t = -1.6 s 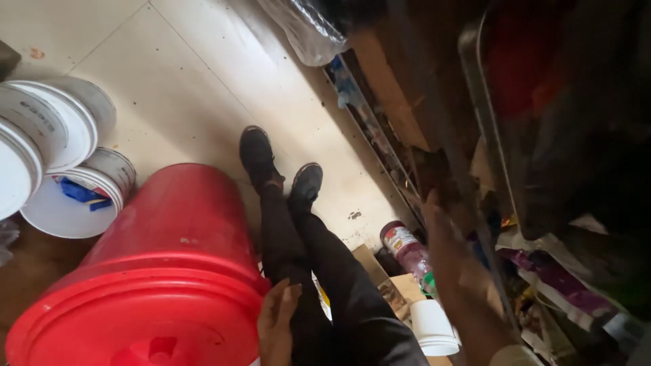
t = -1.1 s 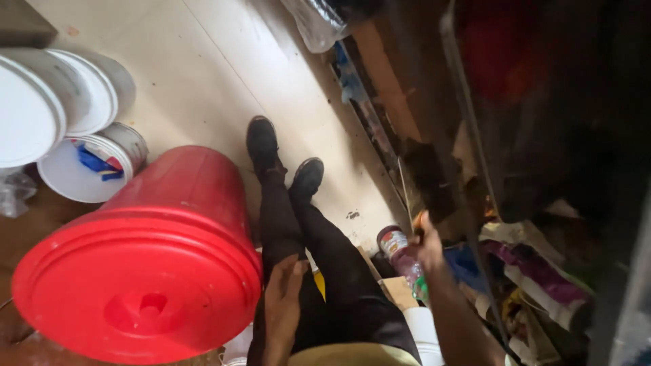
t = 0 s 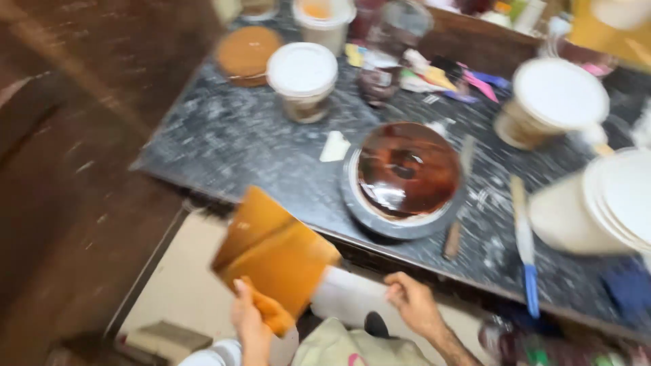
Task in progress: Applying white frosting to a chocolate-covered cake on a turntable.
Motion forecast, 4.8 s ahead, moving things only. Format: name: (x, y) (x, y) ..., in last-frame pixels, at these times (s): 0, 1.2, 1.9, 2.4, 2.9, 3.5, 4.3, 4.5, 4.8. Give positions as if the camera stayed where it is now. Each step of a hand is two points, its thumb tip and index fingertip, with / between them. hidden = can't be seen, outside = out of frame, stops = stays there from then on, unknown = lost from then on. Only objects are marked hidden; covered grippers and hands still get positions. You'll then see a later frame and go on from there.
square gold cake board: (275, 254) (271, 187) stops
chocolate-glazed cake: (407, 170) (407, 170) (407, 170) (407, 170) (407, 170) (390, 174) (326, 175) (286, 174) (259, 176)
long knife with wooden handle: (460, 198) (491, 258) (501, 228) (478, 217) (438, 229) (412, 232) (343, 232) (304, 229) (276, 226)
left hand: (242, 282)/(256, 283) (376, 260)/(376, 240) (356, 241)/(354, 215) (344, 229)/(342, 197) (346, 231)/(342, 197) (303, 198)/(340, 196) (232, 193)/(278, 182) (200, 193)/(246, 178) (180, 192)/(228, 183)
right hand: (383, 300)/(382, 281) (473, 295)/(470, 289) (488, 275)/(490, 258) (471, 256)/(475, 236) (434, 250)/(440, 230) (411, 254)/(414, 230) (356, 258)/(359, 233) (323, 253)/(326, 228) (296, 252)/(298, 230)

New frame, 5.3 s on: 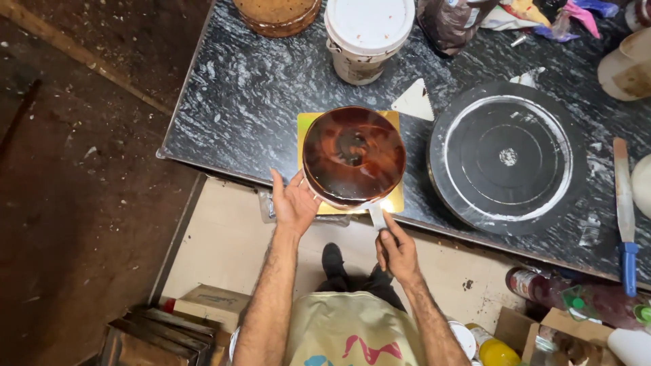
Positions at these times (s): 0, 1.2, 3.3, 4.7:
square gold cake board: (351, 168) (352, 162) (239, 152) (231, 137)
chocolate-glazed cake: (353, 158) (353, 155) (231, 141) (220, 119)
long knife with wooden handle: (376, 216) (373, 213) (408, 197) (352, 180)
left hand: (271, 171)/(312, 163) (305, 203)/(310, 203) (176, 176)/(187, 175) (125, 84)/(153, 83)
right hand: (383, 234)/(382, 212) (378, 229)/(378, 212) (433, 263)/(430, 260) (361, 200)/(359, 182)

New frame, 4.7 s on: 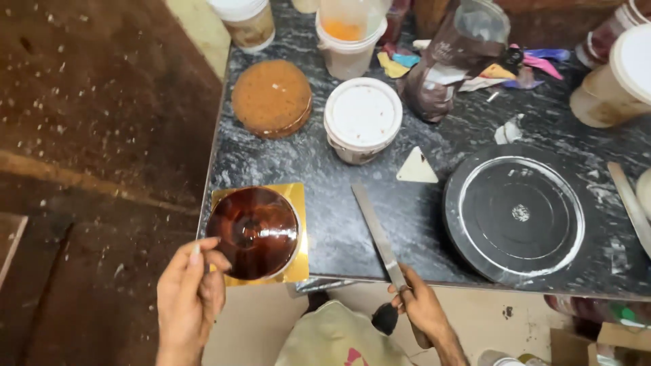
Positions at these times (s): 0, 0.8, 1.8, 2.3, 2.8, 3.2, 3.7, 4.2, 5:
long knife with wooden handle: (390, 262) (313, 137) (279, 135) (442, 218) (577, 287) (569, 280) (574, 279) (581, 286) outside
brown sponge layer cake: (272, 98) (269, 93) (247, 84) (395, 135) (529, 207) (516, 202) (522, 202) (523, 203) (511, 211)
left hand: (192, 251)/(211, 240) (237, 99)/(225, 106) (216, 82)/(224, 88) (359, 140)/(358, 133) (513, 205)/(502, 202) (491, 198)/(482, 200) (509, 224)/(472, 205) (534, 251)/(479, 204) outside
right hand: (404, 282)/(396, 263) (319, 154)/(323, 137) (289, 150)/(290, 129) (439, 242)/(443, 210) (564, 306)/(568, 278) (561, 297)/(560, 268) (567, 297)/(564, 270) (576, 310)/(572, 282) outside

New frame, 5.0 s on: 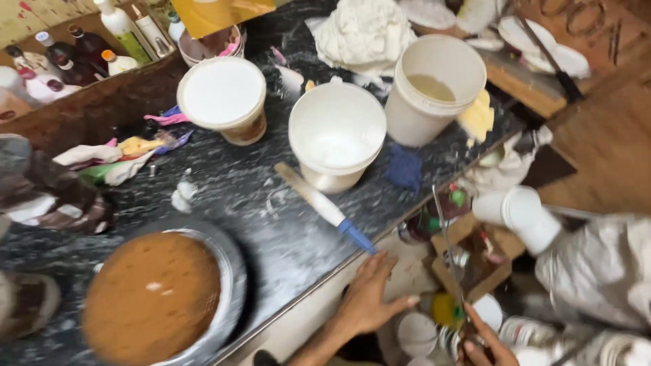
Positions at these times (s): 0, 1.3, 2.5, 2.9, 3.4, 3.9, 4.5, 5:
long knife with wooden handle: (452, 264) hidden (412, 190) stops
blue-handled palette knife: (325, 207) (325, 207) (298, 199) (342, 236) (354, 295) (402, 279) (342, 284) (353, 270)
blue cloth: (405, 167) (334, 252) (294, 351) (303, 299) (316, 286) outside outside outside
left hand: (412, 301)/(392, 256) (328, 234)/(336, 248) (282, 345)/(278, 330) (295, 299)/(301, 282) (313, 272)/(312, 268) (229, 363)/(231, 361) outside outside

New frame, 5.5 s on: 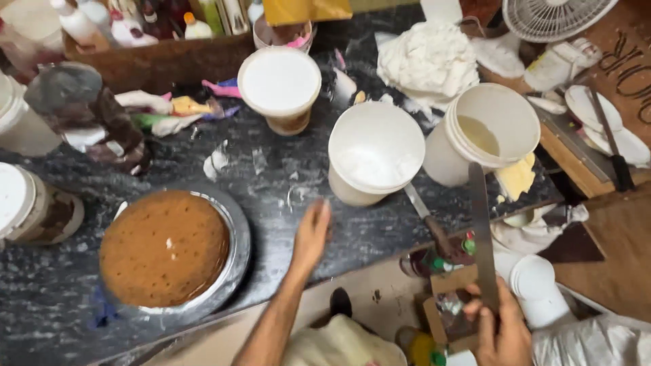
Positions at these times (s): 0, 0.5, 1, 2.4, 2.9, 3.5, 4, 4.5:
blue-handled palette knife: (484, 249) (441, 228) (379, 238) (372, 246) (385, 241) (361, 260) (357, 261) (363, 256)
white frosting bucket: (375, 151) (381, 191) (366, 203) (362, 226) (361, 227) (353, 233) stops
left hand: (328, 213)/(325, 214) (391, 194)/(378, 173) (367, 203)/(338, 191) (348, 238)/(325, 224) (343, 243)/(326, 220) (337, 269)/(311, 252) (339, 267)/(312, 256) (339, 272)/(312, 261)
right hand: (486, 311)/(497, 277) (469, 276)/(455, 236) (403, 256)/(384, 224) (382, 259)/(369, 240) (395, 247)/(379, 220) (365, 273)/(361, 252) (367, 274)/(362, 249) (365, 288)/(349, 264)

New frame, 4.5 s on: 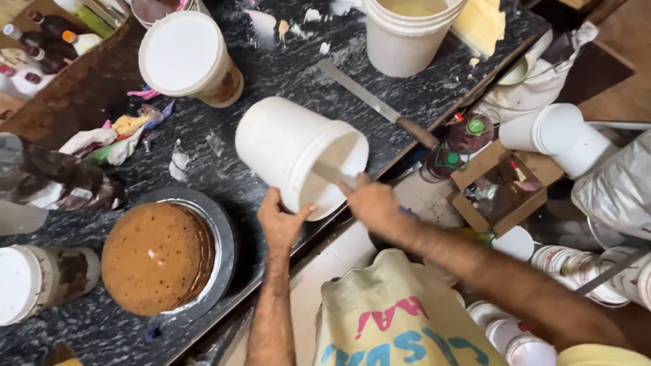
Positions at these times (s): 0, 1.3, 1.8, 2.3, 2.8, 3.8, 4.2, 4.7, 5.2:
blue-handled palette knife: (341, 181) (357, 231) (367, 193) (382, 200) (386, 157) (186, 268) (200, 266) (205, 241) (207, 238)
white frosting bucket: (302, 157) (307, 155) (277, 139) (307, 118) (278, 115) (266, 168) stops
left hand: (317, 206)/(288, 206) (328, 213)/(297, 212) (301, 169)/(282, 184) (331, 170)/(297, 176) (278, 159)/(285, 160) (207, 324)/(190, 308) (219, 313)/(216, 311) (230, 316)/(220, 302) (228, 314)/(216, 304)
right hand: (355, 210)/(331, 194) (350, 224)/(341, 207) (410, 228)/(380, 202) (409, 196)/(395, 193) (420, 181)/(395, 159) (227, 268)/(196, 266) (245, 267)/(208, 268) (243, 250)/(205, 249) (251, 251)/(215, 244)

